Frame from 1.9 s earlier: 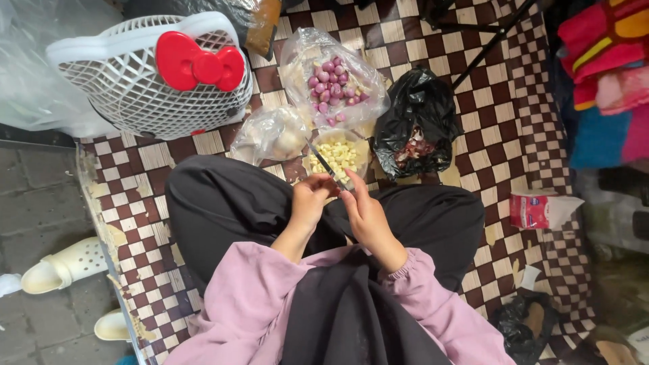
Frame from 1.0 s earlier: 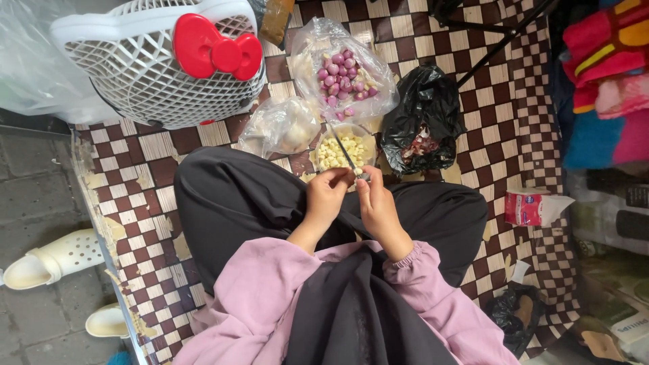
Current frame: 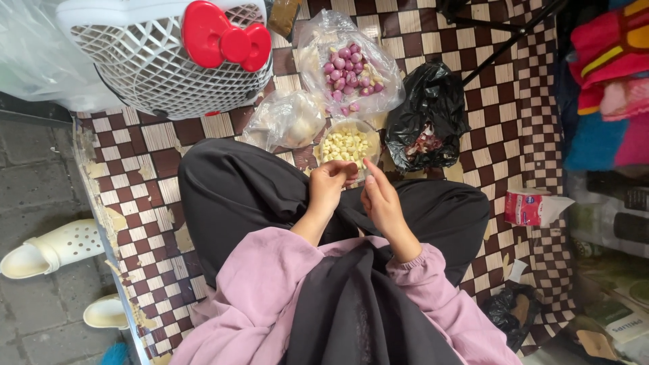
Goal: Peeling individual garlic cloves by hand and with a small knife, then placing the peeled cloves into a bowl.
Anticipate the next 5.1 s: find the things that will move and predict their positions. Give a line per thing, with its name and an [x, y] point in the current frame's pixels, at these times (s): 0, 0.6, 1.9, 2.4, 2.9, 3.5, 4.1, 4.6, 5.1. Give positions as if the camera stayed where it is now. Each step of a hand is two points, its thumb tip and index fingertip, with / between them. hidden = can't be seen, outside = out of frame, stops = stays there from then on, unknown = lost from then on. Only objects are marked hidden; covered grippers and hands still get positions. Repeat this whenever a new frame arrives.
small kitchen knife: [363, 159] [356, 164] [362, 162] [377, 167] [397, 165] [398, 171] [401, 169] [394, 162] [370, 162]
peeled garlic clove: hidden hidden hidden hidden hidden hidden [378, 70] [381, 139] [371, 165]
left hand: [351, 166]/[353, 165] [356, 166]/[354, 163] [356, 169]/[354, 165] [342, 163]/[341, 150] [356, 130]/[362, 119] [376, 82]/[376, 83] [373, 80]/[378, 73] [377, 140]/[376, 135] [366, 167]/[365, 161]
right hand: [371, 178]/[363, 160] [362, 179]/[360, 164] [372, 170]/[361, 166] [383, 174]/[381, 159] [407, 170]/[402, 158] [409, 175]/[402, 166] [410, 174]/[402, 165] [406, 174]/[398, 158] [378, 183]/[375, 161]

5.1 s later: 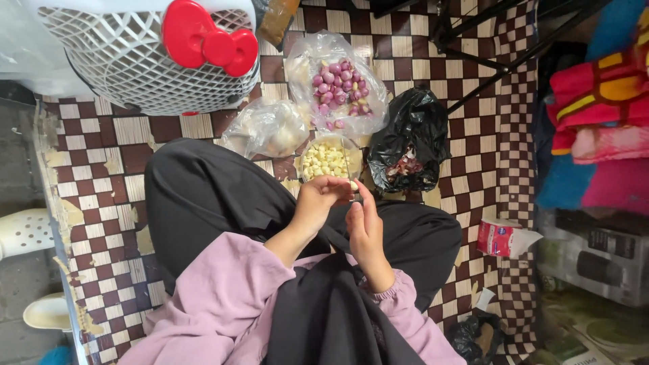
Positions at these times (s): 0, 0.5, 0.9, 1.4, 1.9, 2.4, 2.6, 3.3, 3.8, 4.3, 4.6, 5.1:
small kitchen knife: [352, 182] [346, 178] [343, 178] [339, 176] [348, 178] [341, 184] [334, 181] [341, 182] [369, 187] [379, 182] stops
peeled garlic clove: [353, 186] [350, 184] [349, 184] [343, 184] [337, 187] [338, 185] [335, 181] [340, 184] hidden hidden hidden hidden
left hand: [348, 187]/[348, 180] [342, 184]/[342, 183] [343, 184]/[344, 185] [334, 187]/[338, 183] [334, 183]/[331, 179] [328, 183]/[329, 179] [329, 182]/[330, 180] [337, 185]/[335, 181] [331, 184]/[325, 167] [357, 122]/[365, 120] [359, 104]/[361, 101] [358, 109]/[357, 106]
right hand: [358, 205]/[357, 182] [349, 199]/[351, 181] [347, 194]/[350, 182] [343, 192]/[346, 182] [349, 188]/[348, 183] [341, 199]/[339, 180] [339, 197]/[338, 179] [348, 188]/[344, 177] [375, 197]/[375, 181] [388, 191]/[385, 178] [387, 194]/[381, 183] [385, 193]/[377, 183]

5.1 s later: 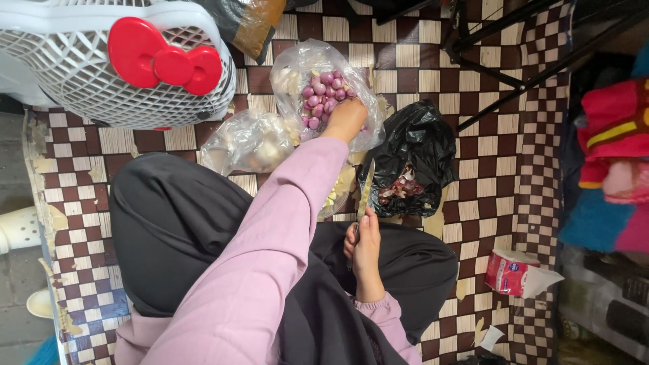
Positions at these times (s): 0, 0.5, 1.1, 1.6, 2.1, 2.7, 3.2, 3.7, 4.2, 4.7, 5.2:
small kitchen knife: [363, 205] [363, 205] [362, 208] [313, 202] [312, 205] [316, 208] [314, 207] [310, 203] [316, 201] [323, 206] [311, 203]
peeled garlic clove: hidden hidden [336, 150] [308, 199] [309, 205] [307, 218] [309, 202] [304, 206] [307, 199] [307, 195] [311, 200]
left hand: [358, 117]/[357, 113] [357, 122]/[357, 119] [330, 157]/[331, 151] [306, 203]/[306, 191] [305, 209]/[305, 197] [308, 215]/[308, 213] [307, 205]/[305, 197] [304, 207]/[302, 203] [306, 206]/[306, 197] [304, 196]/[306, 189] [308, 199]/[308, 196]
right hand: [369, 217]/[364, 204] [370, 217]/[365, 205] [369, 219]/[364, 206] [324, 225]/[318, 205] [318, 225]/[309, 207] [325, 217]/[316, 203] [322, 218]/[317, 200] [319, 217]/[309, 202] [323, 209]/[321, 195] [330, 217]/[331, 197] [317, 219]/[311, 201]

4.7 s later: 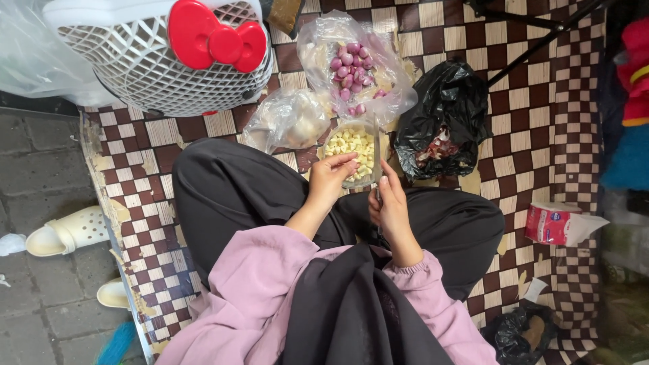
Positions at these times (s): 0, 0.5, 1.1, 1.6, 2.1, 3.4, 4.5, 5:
small kitchen knife: [377, 167] [366, 164] [363, 162] [378, 168] [395, 166] [408, 152] [389, 163] [370, 161]
left hand: [355, 162]/[355, 155] [361, 163]/[360, 160] [358, 164]/[357, 161] [357, 168]/[354, 159] [357, 160]/[360, 153] [364, 105]/[365, 107] [379, 163]/[374, 148] [378, 164]/[375, 151]
right hand: [386, 176]/[382, 158] [374, 179]/[365, 163] [369, 168]/[364, 161] [380, 175]/[381, 169] [401, 179]/[400, 160] [413, 170]/[409, 156] [396, 183]/[393, 159] [379, 186]/[379, 158]

